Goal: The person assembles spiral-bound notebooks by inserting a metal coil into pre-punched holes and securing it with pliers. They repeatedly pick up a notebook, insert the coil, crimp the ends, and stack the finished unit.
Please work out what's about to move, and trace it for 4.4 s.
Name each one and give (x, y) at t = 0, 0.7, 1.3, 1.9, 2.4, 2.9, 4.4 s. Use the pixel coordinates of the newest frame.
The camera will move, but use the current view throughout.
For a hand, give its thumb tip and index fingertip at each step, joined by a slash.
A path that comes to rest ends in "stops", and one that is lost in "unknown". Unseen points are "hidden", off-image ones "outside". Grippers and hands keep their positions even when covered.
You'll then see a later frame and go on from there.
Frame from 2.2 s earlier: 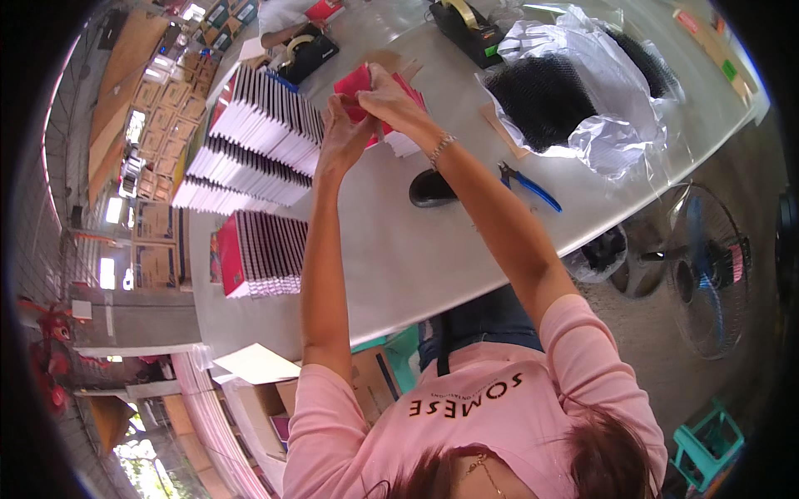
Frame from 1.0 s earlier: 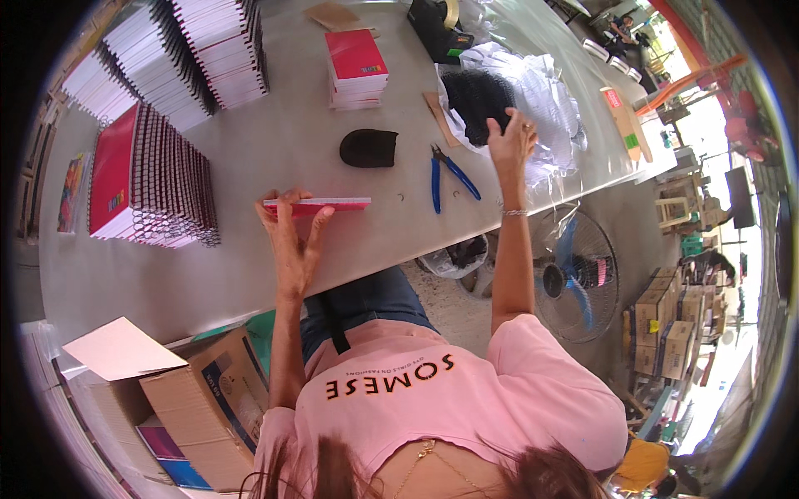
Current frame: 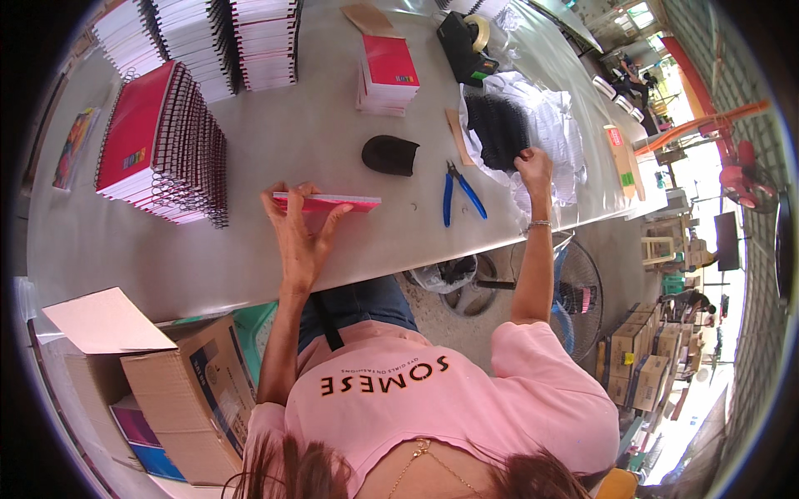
black spiral coil: hidden (533, 141) (468, 166) (410, 200) (411, 206) (415, 203) (403, 215)
black rounded rubber pad: (390, 155) (390, 155) (390, 155) (390, 155) (390, 155) (390, 155) (410, 188)
left hand: (347, 209)/(316, 188) (346, 212)/(311, 191) (356, 219)/(313, 191) (359, 218)/(312, 192) (358, 216)/(313, 189) (359, 211)/(315, 193) (350, 219)/(280, 170)
right hand: (517, 157)/(522, 152) (532, 152)/(538, 150) (465, 160)/(458, 150) (393, 206)/(395, 191) (388, 210)/(392, 200) (388, 204)/(388, 196) (451, 193)/(411, 191)

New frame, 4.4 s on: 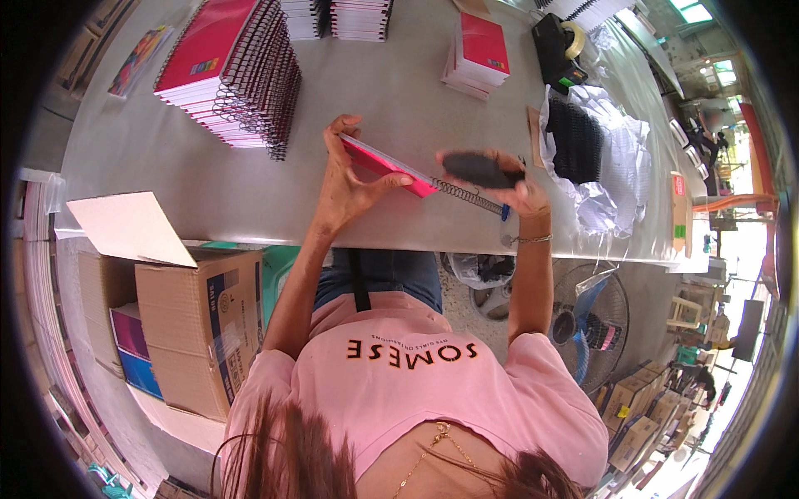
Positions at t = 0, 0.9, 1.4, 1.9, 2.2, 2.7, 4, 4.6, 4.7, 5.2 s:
red notebook: (388, 166) (385, 172) (384, 173) (383, 173) (389, 176) (385, 180) (409, 193) (409, 192) (411, 192) (416, 171)
black spiral coil: (466, 196) (453, 224) (451, 225) (446, 223) (443, 222) (433, 227) (429, 209) (426, 201) (426, 199) (428, 164)
black rounded rubber pad: (482, 170) (462, 201) (458, 192) (447, 220) (460, 207) (447, 222) (428, 184) (417, 169) (419, 165) (453, 152)
blue-handled pliers: (506, 211) (506, 211) (506, 211) (506, 211) (506, 211) (506, 211) (506, 211) (506, 211) (506, 211) (523, 184)
left hand: (411, 185)/(352, 119) (413, 204)/(377, 148) (415, 207)/(376, 150) (412, 211)/(380, 155) (415, 206)/(381, 152) (412, 214)/(381, 160) (417, 211)/(394, 140) (413, 198)/(395, 138) (413, 196)/(396, 140) (395, 165)/(385, 151)
right hand: (520, 186)/(480, 174) (491, 230)/(451, 193) (464, 219)/(453, 195) (454, 256)/(441, 218) (470, 228)/(452, 203) (474, 259)/(448, 227) (437, 208)/(427, 185) (425, 193)/(422, 165) (425, 186)/(425, 156) (508, 195)/(538, 182)

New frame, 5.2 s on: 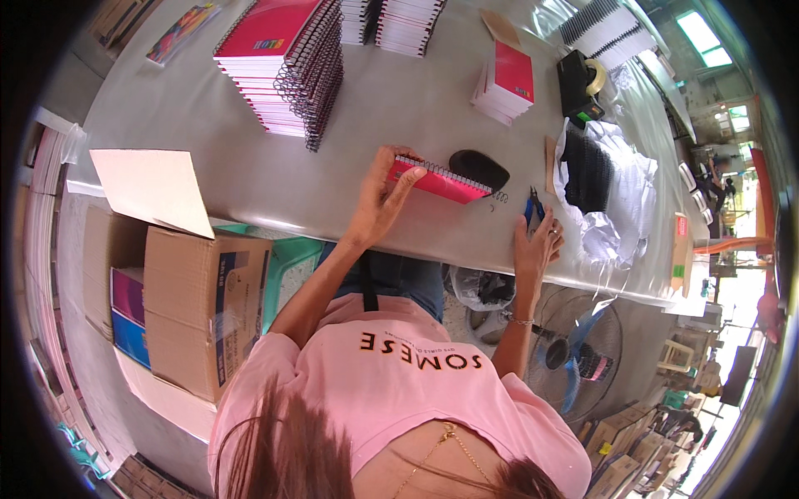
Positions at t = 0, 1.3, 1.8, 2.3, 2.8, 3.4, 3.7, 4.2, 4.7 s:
red notebook: (439, 181) (440, 182) (411, 110) outside (277, 22) (279, 23) (276, 26) (277, 22) (278, 17)
black spiral coil: (452, 176) (441, 167) (404, 75) outside (302, 23) (304, 28) (302, 31) (307, 25) (314, 16)
black rounded rubber pad: (479, 170) (479, 170) (479, 170) (479, 170) (479, 170) (479, 170) (479, 170) (467, 164) (510, 159)
blue-handled pliers: (534, 210) (426, 228) (535, 191) (535, 196) (536, 197) (533, 195) (533, 197) (530, 205) (530, 205)
left hand: (422, 172)/(413, 158) (401, 183)/(411, 164) (356, 108)/(352, 84) outside outside outside/(331, 1) outside/(332, 1) outside (422, 159)/(429, 157)
right hand: (519, 218)/(549, 208) (430, 228)/(417, 199) (523, 193)/(535, 179) (522, 192)/(537, 178) (523, 192)/(538, 179) (522, 191)/(536, 179) (523, 192)/(536, 179) (451, 177)/(471, 144) (528, 115)/(542, 106)

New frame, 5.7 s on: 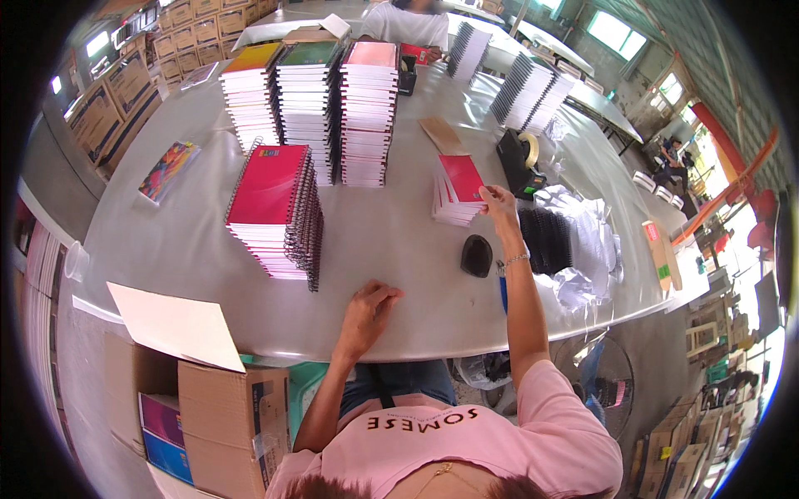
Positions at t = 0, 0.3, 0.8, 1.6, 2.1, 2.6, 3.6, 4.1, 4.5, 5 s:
red notebook: (463, 178) (462, 178) (464, 178) (470, 174) (433, 229) (402, 278) stops
black spiral coil: hidden hidden hidden hidden hidden hidden hidden (502, 272) (473, 292) (470, 296)
left hand: (392, 299)/(398, 295) (392, 300)/(397, 295) (392, 300)/(396, 297) (394, 296)/(398, 291) (416, 229)/(414, 217) (408, 286)/(405, 271) (425, 291)/(412, 279) (429, 293)/(415, 282) (433, 296)/(418, 277) (430, 294)/(419, 276)
right hand: (478, 186)/(476, 189) (473, 188)/(474, 189) (478, 185)/(476, 186) (475, 183)/(480, 179) (443, 251)/(448, 239) (556, 259)/(566, 259) (580, 249)/(580, 241) (491, 275)/(489, 266) (449, 291)/(450, 281) (450, 291)/(447, 284)

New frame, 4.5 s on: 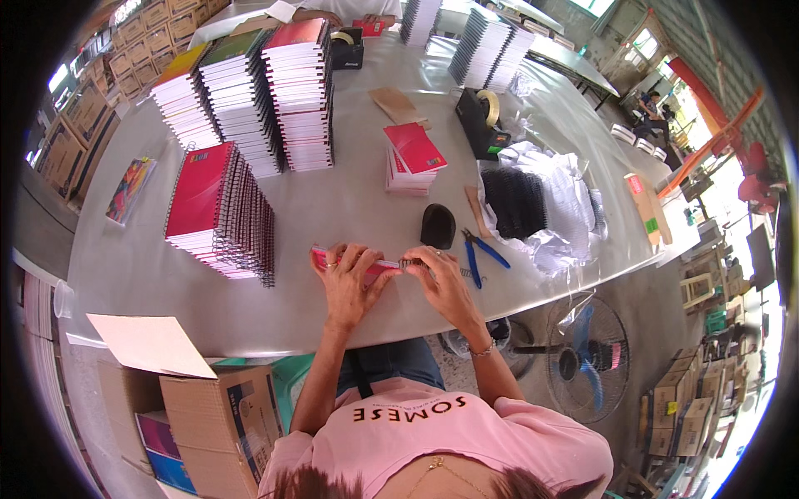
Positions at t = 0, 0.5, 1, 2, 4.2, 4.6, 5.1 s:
black spiral coil: (437, 267) (435, 271) (436, 273) (439, 269) (425, 263) (417, 267) (422, 271)
left hand: (396, 275)/(377, 257) (392, 273)/(378, 256) (392, 274)/(378, 257) (389, 269)/(380, 252) (374, 269)/(340, 243) stops
right hand: (410, 269)/(410, 257) (412, 269)/(408, 261) (405, 274)/(408, 265) (407, 264)/(409, 258) (382, 264)/(389, 255) (382, 266)/(389, 254) (383, 270)/(384, 262)

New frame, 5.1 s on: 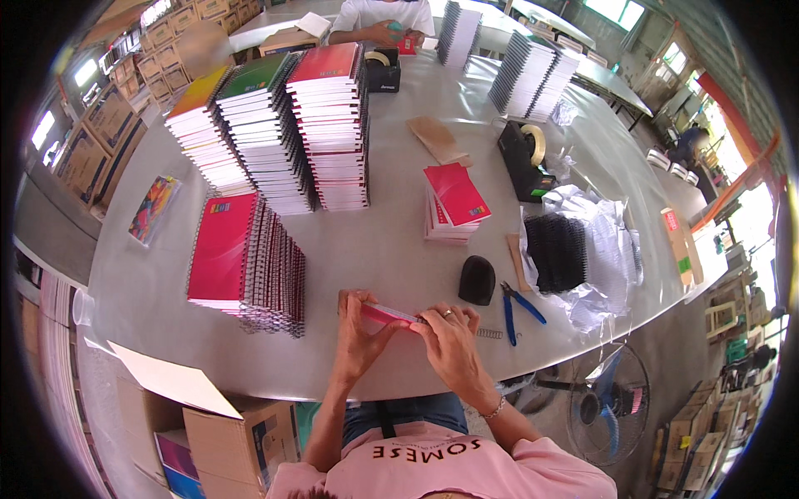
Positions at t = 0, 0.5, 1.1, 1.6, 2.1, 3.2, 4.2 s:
red notebook: (390, 317) (385, 334) (378, 323) (395, 330) (400, 327) (409, 332) (424, 323)
black spiral coil: (457, 329) (438, 364) (432, 356) (433, 358) (444, 359) (426, 345) (432, 315)
black rounded rubber pad: (477, 281) (474, 281) (456, 313) (457, 334) (442, 343) (416, 354) (422, 323)
left hand: (403, 324)/(373, 299) (398, 345)/(365, 310) (394, 340)/(351, 274) (409, 348)/(369, 286) (414, 346)/(376, 282) (419, 353)/(392, 291) (409, 323)/(392, 305)
right hand: (417, 327)/(418, 318) (464, 309)/(476, 283) (441, 335)/(434, 309) (450, 355)/(445, 333) (449, 368)/(440, 333) (441, 375)/(423, 330) (493, 304)/(517, 281)

